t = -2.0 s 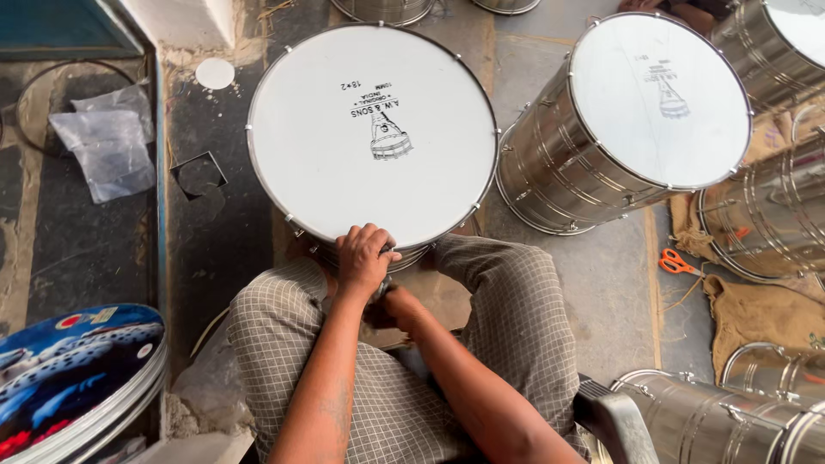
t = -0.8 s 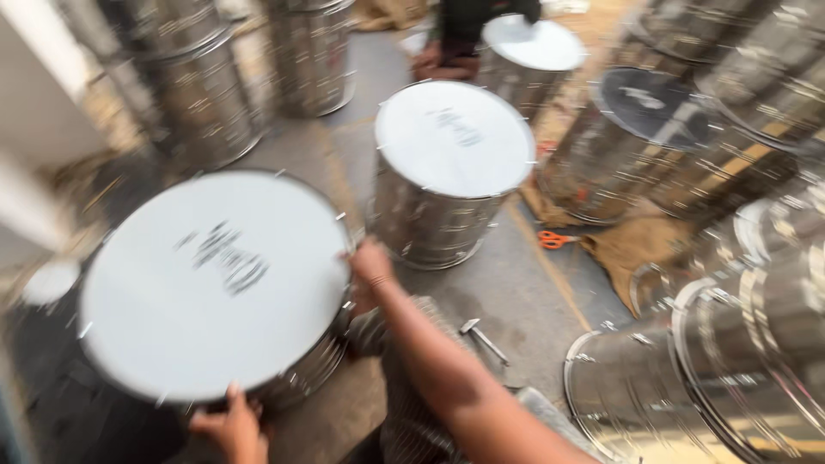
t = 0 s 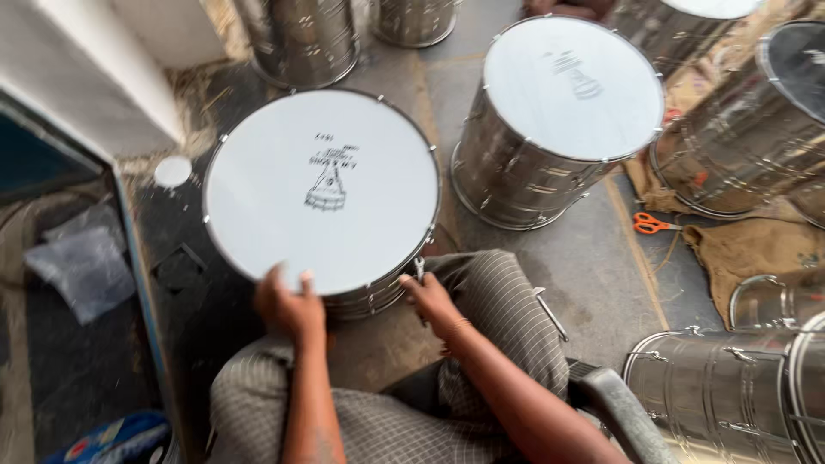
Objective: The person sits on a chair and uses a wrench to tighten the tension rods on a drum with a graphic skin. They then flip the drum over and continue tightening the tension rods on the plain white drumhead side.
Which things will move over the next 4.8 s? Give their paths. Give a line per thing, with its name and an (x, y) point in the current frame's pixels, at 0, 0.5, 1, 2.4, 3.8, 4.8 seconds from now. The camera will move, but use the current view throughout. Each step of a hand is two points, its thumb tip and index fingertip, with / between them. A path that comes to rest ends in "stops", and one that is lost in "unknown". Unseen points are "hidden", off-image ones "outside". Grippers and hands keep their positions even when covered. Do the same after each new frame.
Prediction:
small metal wrench: (420, 280) (371, 323) hidden (398, 298) (372, 320) (378, 314)
left hand: (307, 276)/(284, 268) (373, 287)/(358, 275) (374, 289)/(360, 279) (375, 285)/(361, 279) (373, 289)/(356, 284) (381, 289)/(364, 276)
right hand: (404, 278)/(414, 288) (365, 331)/(363, 331) (345, 309)/(345, 309) (388, 308)/(390, 308) (372, 296)/(373, 306) (376, 298)/(381, 311)

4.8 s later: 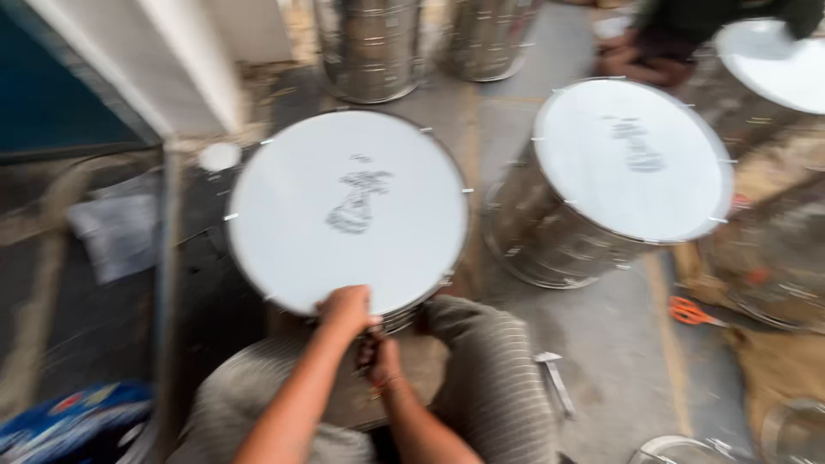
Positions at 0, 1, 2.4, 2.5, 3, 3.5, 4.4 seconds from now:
right hand: (373, 325)/(375, 340) (365, 349)/(366, 342) (352, 324)/(348, 320) (353, 328)/(349, 326) (379, 354)/(378, 361) (360, 333)/(359, 330) (352, 330)/(344, 329)

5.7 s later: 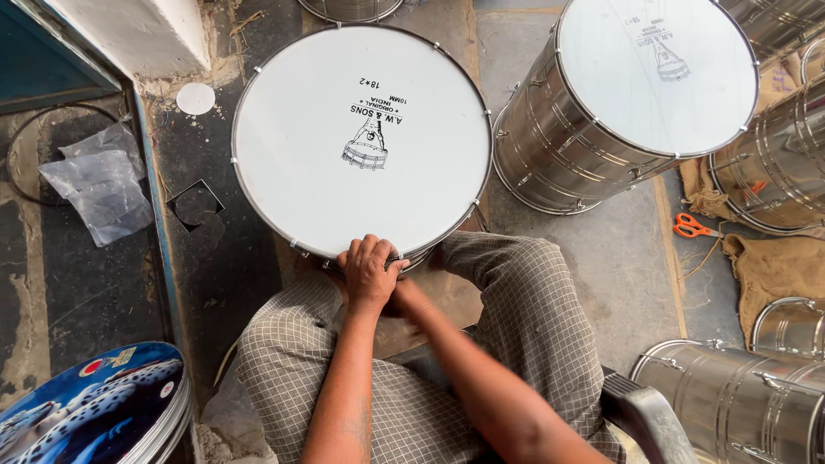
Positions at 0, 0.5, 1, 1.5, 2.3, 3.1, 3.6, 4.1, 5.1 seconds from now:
large steel drum with white printed head: (362, 146) (371, 148) (348, 163) (356, 158) (353, 153) (360, 150) (360, 148) (359, 149) (354, 157)
small metal wrench: hidden hidden (479, 183) (433, 279) (421, 284) (395, 278) stops
left hand: (408, 263)/(391, 256) (361, 249)/(328, 245) (329, 259)/(316, 262) (393, 259)/(382, 248) (408, 260)/(399, 252) (405, 255)/(394, 249) (404, 257)/(391, 249) (402, 261)/(390, 250) (399, 260)/(386, 254)
right hand: (382, 279)/(377, 280) (453, 245)/(455, 248) (456, 193)/(465, 191) (432, 284)/(427, 288) (411, 281)/(408, 287) (400, 265)/(397, 274) (403, 267)/(398, 276) (399, 265)/(396, 278) (396, 268)/(395, 283)

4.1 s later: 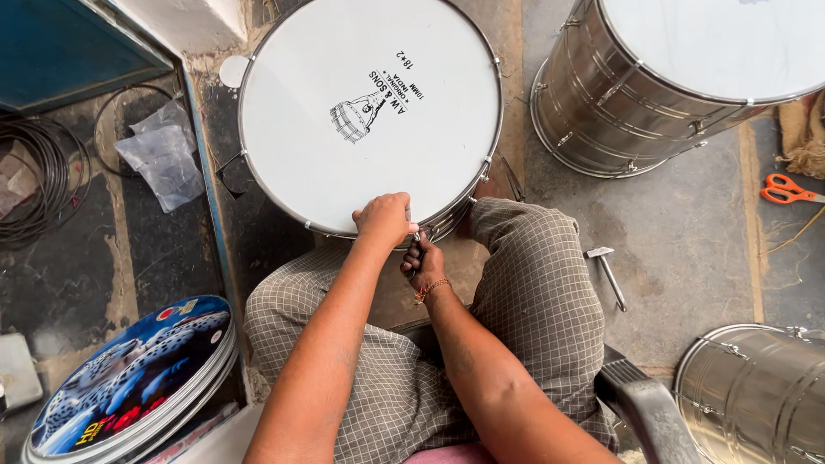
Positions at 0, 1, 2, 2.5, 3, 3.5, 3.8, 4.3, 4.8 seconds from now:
large steel drum with white printed head: (370, 113) (363, 121) (358, 122) (354, 125) (351, 113) (339, 118) (342, 123) (351, 112) (354, 122)
small metal wrench: (418, 246) (414, 246) (405, 251) (412, 269) (406, 251) (417, 243) (404, 267) outside (570, 206)
left hand: (415, 229)/(402, 217) (410, 228)/(396, 221) (389, 236)/(387, 228) (400, 240)/(380, 228) (399, 236)/(377, 223) (394, 235)/(374, 224) (397, 242)/(379, 230) (412, 231)/(393, 218) (409, 238)/(389, 226)
right hand: (423, 232)/(419, 245) (419, 235)/(416, 250) (391, 253)/(390, 252) (406, 275)/(404, 276) (393, 252)/(392, 253) (419, 259)/(417, 253) (406, 308)/(409, 310) outside (459, 229)/(449, 242)

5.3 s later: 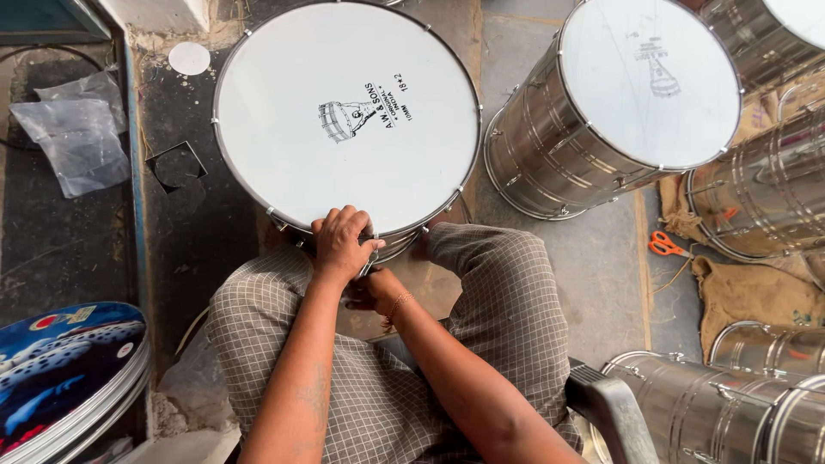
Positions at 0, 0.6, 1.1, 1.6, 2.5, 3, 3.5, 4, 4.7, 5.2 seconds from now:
large steel drum with white printed head: (347, 124) (345, 121) (345, 119) (344, 115) (351, 115) (346, 121) (324, 130) (319, 133) (338, 133) (344, 126)
small metal wrench: (365, 273) (392, 249) (369, 270) (382, 251) (376, 265) (427, 235) (454, 191) (466, 169) (479, 145) (444, 200)
left hand: (385, 244)/(367, 233) (383, 242)/(366, 232) (382, 241)/(364, 231) (381, 238)/(365, 228) (384, 239)/(367, 230) (375, 217)/(333, 180) (300, 223)/(265, 227) (307, 215)/(288, 226) (331, 231)/(316, 238) (283, 197)/(265, 188)
right hand: (355, 277)/(351, 275) (403, 258)/(408, 264) (348, 275)/(345, 272) (398, 262)/(401, 264) (371, 282)/(363, 278) (432, 240)/(430, 245) (472, 179)/(471, 178) unknown

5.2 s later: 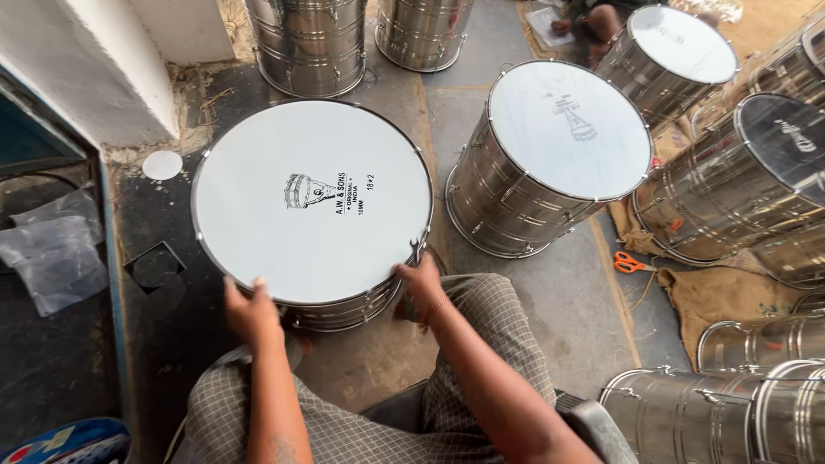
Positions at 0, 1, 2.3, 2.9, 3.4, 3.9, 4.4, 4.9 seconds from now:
small metal wrench: (415, 255) (355, 318) (354, 322) (372, 315) (356, 325) (355, 316) (376, 323) hidden
left hand: (262, 279)/(245, 274) (361, 295)/(351, 288) stops
right hand: (396, 264)/(408, 263) (338, 324)/(333, 327) (334, 331)/(331, 328) (379, 336)/(382, 339) (338, 330)/(339, 328) (339, 321)/(339, 321) (378, 331)/(380, 325) (332, 320)/(333, 322)

